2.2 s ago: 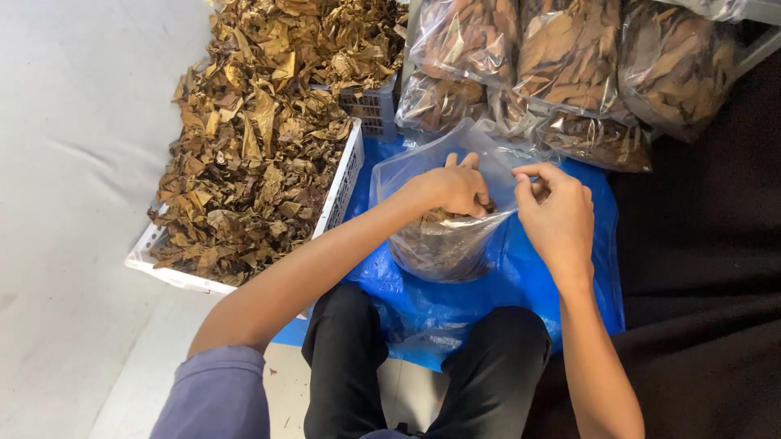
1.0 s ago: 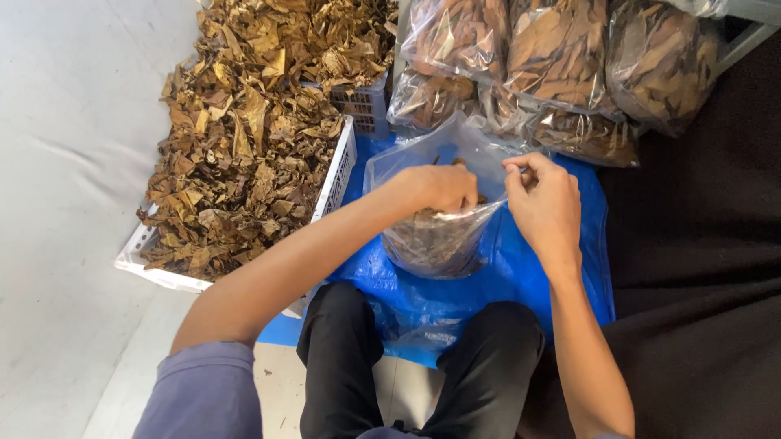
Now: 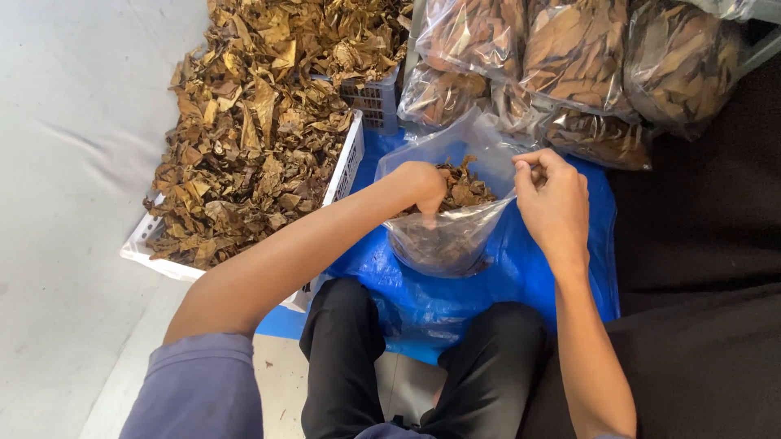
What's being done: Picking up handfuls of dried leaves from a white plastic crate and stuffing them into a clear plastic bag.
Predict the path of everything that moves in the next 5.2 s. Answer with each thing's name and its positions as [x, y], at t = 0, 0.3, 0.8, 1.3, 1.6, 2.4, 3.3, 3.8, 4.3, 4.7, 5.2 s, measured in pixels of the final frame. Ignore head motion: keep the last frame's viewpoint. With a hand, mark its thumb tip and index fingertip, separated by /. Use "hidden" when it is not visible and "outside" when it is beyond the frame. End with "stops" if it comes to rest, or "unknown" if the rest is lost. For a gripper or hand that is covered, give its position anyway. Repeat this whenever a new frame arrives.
clear plastic bag of dried leaves: [444, 202] [445, 202] [452, 199] [453, 199] [452, 197] [462, 203] [450, 209] stops
handful of dried brown leaves: hidden hidden hidden hidden hidden hidden hidden hidden [249, 220] [223, 207] [374, 164]
left hand: [426, 226]/[423, 207] [429, 220]/[433, 209] [453, 210]/[467, 173] [443, 230]/[493, 199] [441, 243]/[488, 208] [442, 230]/[489, 223] [435, 207]/[452, 178] [250, 249]/[262, 216] [265, 231]/[265, 225] [237, 214]/[239, 200] [393, 181]/[396, 159]
right hand: [527, 168]/[515, 164] [531, 167]/[519, 164] [537, 170]/[524, 168] [537, 174]/[523, 171] [538, 176]/[527, 171] [542, 180]/[529, 176] [536, 181]/[532, 174] [534, 182]/[529, 179] stops

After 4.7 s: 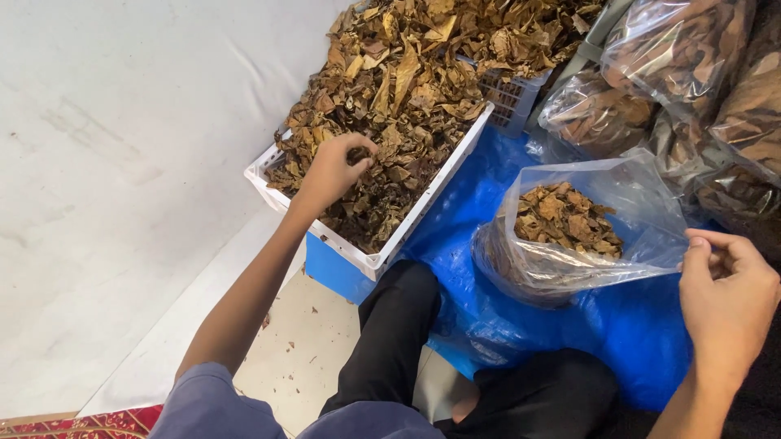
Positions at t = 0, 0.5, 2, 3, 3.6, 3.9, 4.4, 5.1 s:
clear plastic bag of dried leaves: [571, 229] [588, 232] [608, 239] [582, 234] [580, 231] [581, 229] [580, 230] [597, 233]
handful of dried brown leaves: [359, 155] [551, 164] hidden hidden hidden hidden hidden hidden
handful of dried brown leaves: hidden hidden hidden hidden hidden [390, 134] [380, 104] [632, 63]
left hand: [368, 166]/[374, 153] [564, 189]/[581, 167] [571, 249]/[585, 254] [574, 226]/[567, 223] [405, 169]/[403, 134] [387, 154]/[394, 145] [374, 110]/[387, 100] [638, 56]/[655, 42]
right hand: [705, 247]/[698, 239] [716, 247]/[708, 237] [731, 246]/[723, 237] [714, 241]/[710, 233] [711, 245]/[704, 236] [713, 247]/[706, 239] [715, 247]/[711, 239] [724, 247]/[716, 237]

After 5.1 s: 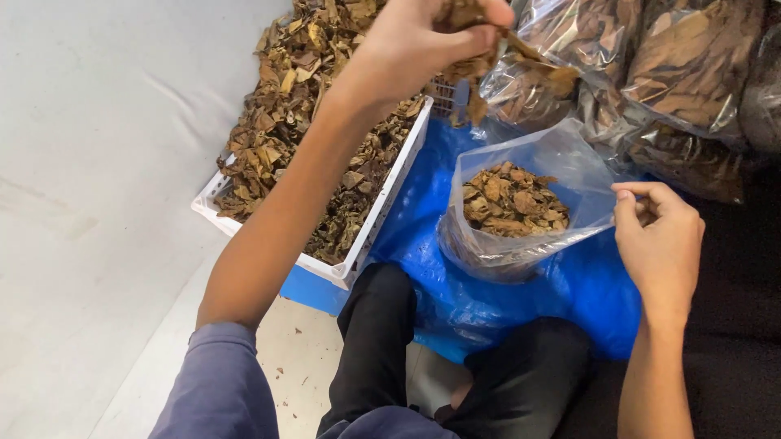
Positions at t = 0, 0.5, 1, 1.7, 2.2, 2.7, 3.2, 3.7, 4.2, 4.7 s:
clear plastic bag of dried leaves: [522, 205] [532, 208] [539, 209] [543, 207] [537, 207] [539, 207] [538, 209] [534, 209] [517, 210] [518, 205]
handful of dried brown leaves: [494, 49] [560, 183] hidden hidden hidden hidden hidden hidden hidden hidden
left hand: [497, 41]/[507, 28] [541, 183]/[558, 185] [562, 213]/[562, 188] [553, 212]/[557, 203] [555, 222]/[587, 214] [552, 234]/[560, 216] [547, 243]/[561, 222] [558, 219]/[581, 215] [346, 161]/[354, 153] [364, 166]/[366, 138]
right hand: [625, 197]/[618, 189] [634, 200]/[628, 192] [642, 201]/[635, 193] [643, 201]/[636, 193] [643, 201]/[636, 193] [639, 199]/[632, 191] [642, 197]/[632, 188] [639, 195]/[630, 188] [628, 204]/[622, 196] [629, 200]/[622, 192]

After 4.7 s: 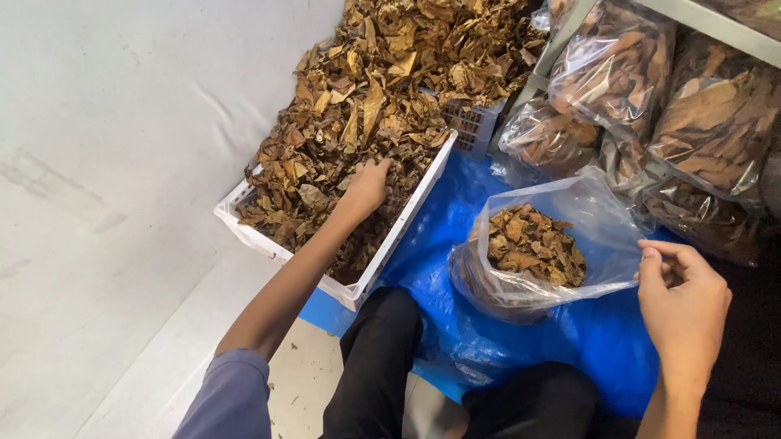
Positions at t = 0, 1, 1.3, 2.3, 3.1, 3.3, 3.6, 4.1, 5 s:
clear plastic bag of dried leaves: [539, 246] [544, 250] [546, 247] [565, 255] [565, 260] [566, 259] [569, 259] [555, 254] [538, 248]
handful of dried brown leaves: hidden [358, 153] [354, 153] [581, 234] hidden hidden hidden hidden hidden
left hand: [386, 189]/[391, 163] [354, 148]/[341, 141] [352, 152]/[353, 149] [571, 237]/[568, 224] [557, 220]/[565, 214] [557, 231]/[570, 227] [558, 242]/[582, 232] [565, 260]/[609, 243] [387, 216]/[374, 172]
right hand: [653, 255]/[647, 247] [656, 258]/[650, 249] [656, 255]/[650, 248] [668, 255]/[659, 247] [680, 256]/[671, 246] [681, 255]/[672, 245] [679, 256]/[671, 246] [668, 249]/[660, 240] [646, 251]/[641, 243]

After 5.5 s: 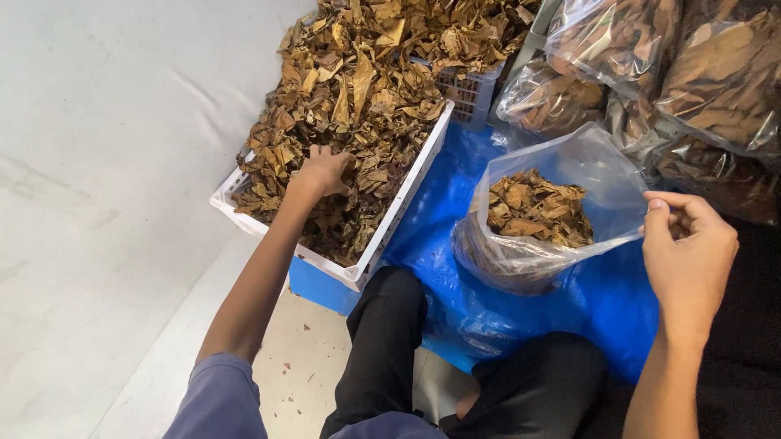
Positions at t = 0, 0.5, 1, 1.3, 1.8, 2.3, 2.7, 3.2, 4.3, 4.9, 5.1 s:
handful of dried brown leaves: hidden [340, 167] [321, 149] [324, 146] [472, 141] hidden hidden hidden hidden hidden hidden
left hand: [347, 196]/[350, 162] [333, 181]/[343, 165] [326, 157]/[330, 145] [323, 140]/[324, 126] [460, 143]/[470, 115] [582, 222]/[581, 228] [563, 221]/[562, 231] [544, 262]/[536, 228] [490, 252]/[493, 236] [499, 220]/[501, 234] [519, 217]/[528, 241]
right hand: [659, 206]/[653, 199] [660, 207]/[653, 199] [658, 207]/[650, 198] [660, 205]/[654, 199] [659, 206]/[654, 198] [686, 211]/[677, 202] [707, 209]/[697, 199] stops

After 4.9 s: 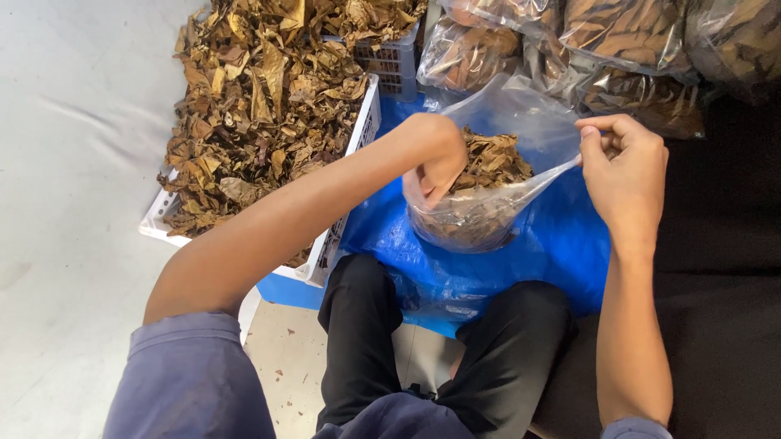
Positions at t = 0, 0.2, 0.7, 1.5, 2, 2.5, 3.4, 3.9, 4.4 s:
left hand: [421, 186]/[428, 199] [439, 178]/[454, 200] [427, 206]/[419, 202] [451, 155]/[455, 142] [447, 158]/[441, 159] [473, 143]/[470, 144] [481, 190]/[489, 163] [490, 157]/[498, 144] [505, 157]/[505, 158]
right hand: [588, 133]/[579, 124] [589, 132]/[579, 123] [591, 133]/[581, 124] [582, 133]/[574, 126] [582, 138]/[574, 129] [540, 139]/[565, 104] [530, 93]/[529, 94] [537, 86]/[537, 90] [529, 88]/[529, 85]

